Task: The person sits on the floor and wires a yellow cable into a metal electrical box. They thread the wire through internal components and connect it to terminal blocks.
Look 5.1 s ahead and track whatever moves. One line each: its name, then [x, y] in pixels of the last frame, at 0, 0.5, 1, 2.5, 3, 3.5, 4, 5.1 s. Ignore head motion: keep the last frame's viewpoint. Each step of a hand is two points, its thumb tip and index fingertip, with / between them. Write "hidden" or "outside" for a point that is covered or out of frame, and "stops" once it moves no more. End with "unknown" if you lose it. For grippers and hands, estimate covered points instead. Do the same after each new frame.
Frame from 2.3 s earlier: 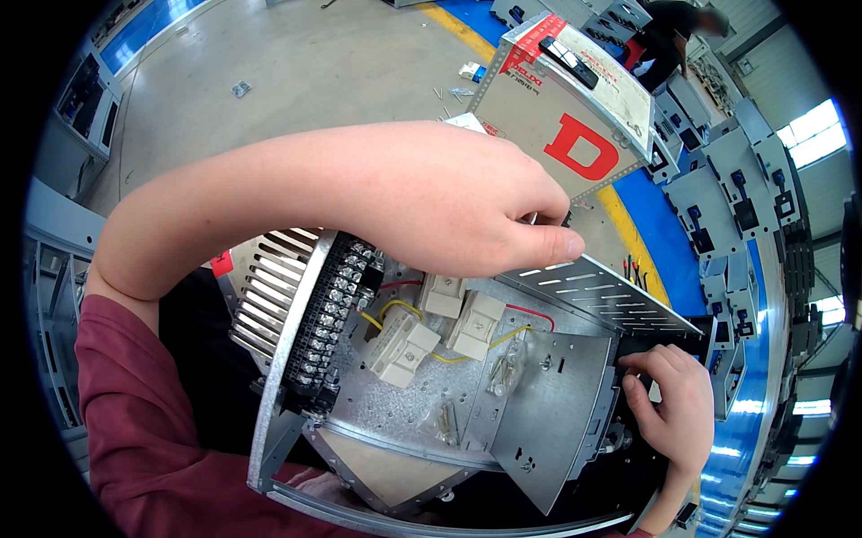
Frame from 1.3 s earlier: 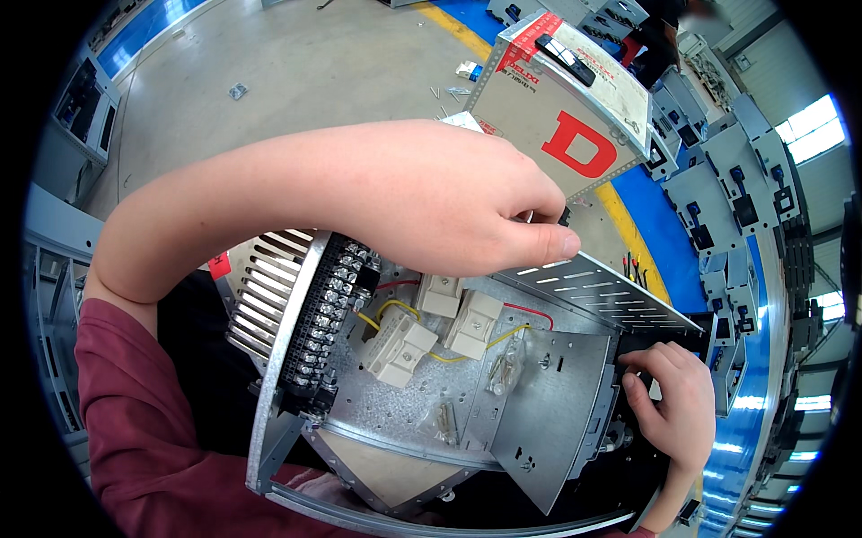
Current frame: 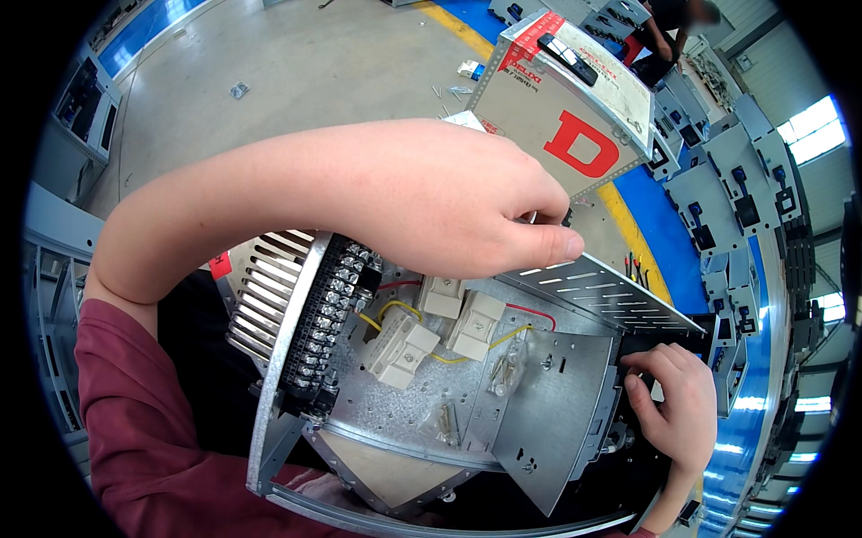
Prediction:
open metal electrical box: [474, 390] [475, 390] [474, 389] [492, 378] [505, 375] [486, 386] [479, 392] [479, 391]
left hand: [559, 251]/[504, 242] [561, 252]/[505, 242] [564, 252]/[504, 242] [559, 249]/[508, 238] [554, 243]/[506, 240] [536, 247]/[495, 239] [553, 255]/[500, 248] [556, 259]/[503, 247]

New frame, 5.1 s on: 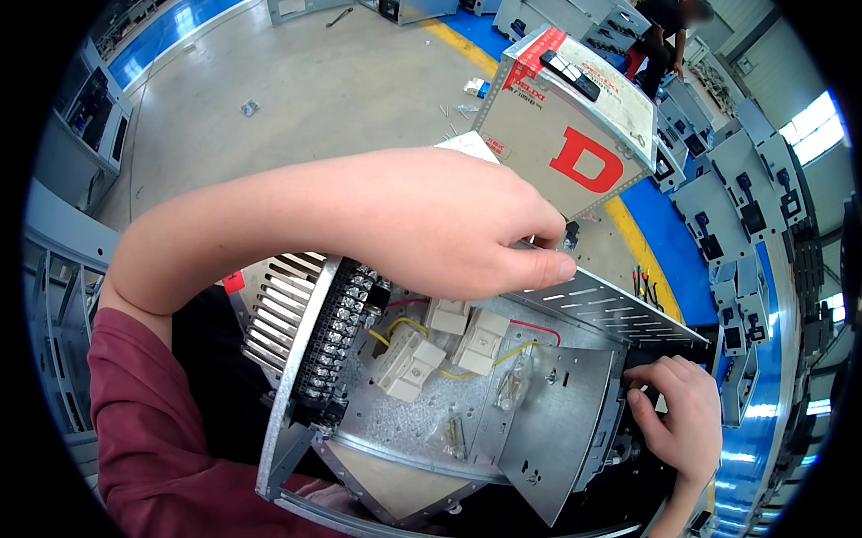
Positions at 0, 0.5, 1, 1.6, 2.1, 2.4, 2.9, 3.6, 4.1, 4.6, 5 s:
left hand: [557, 275]/[507, 265] [555, 273]/[506, 266] [558, 273]/[508, 266] [558, 273]/[507, 266] [557, 274]/[505, 266] [555, 274]/[506, 264] [556, 275]/[507, 263] [557, 273]/[506, 264] [556, 273]/[507, 266] [555, 275]/[507, 266] [537, 269]/[501, 260]

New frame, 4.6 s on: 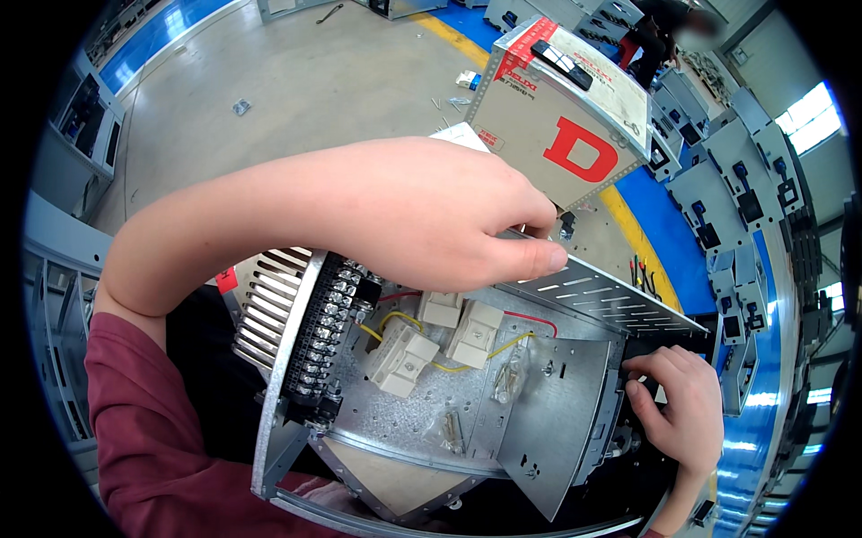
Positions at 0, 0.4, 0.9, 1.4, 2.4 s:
open metal electrical box: [481, 398] [492, 388] [541, 393] [549, 385] [531, 375]
left hand: [548, 264]/[499, 257] [529, 259]/[493, 251] [515, 243]/[487, 231] [512, 259]/[482, 241] [498, 295]/[491, 257]
right hand: [631, 388]/[637, 375] [628, 389]/[634, 373] [620, 393]/[626, 368] [576, 486]/[596, 380] [590, 488]/[614, 431]

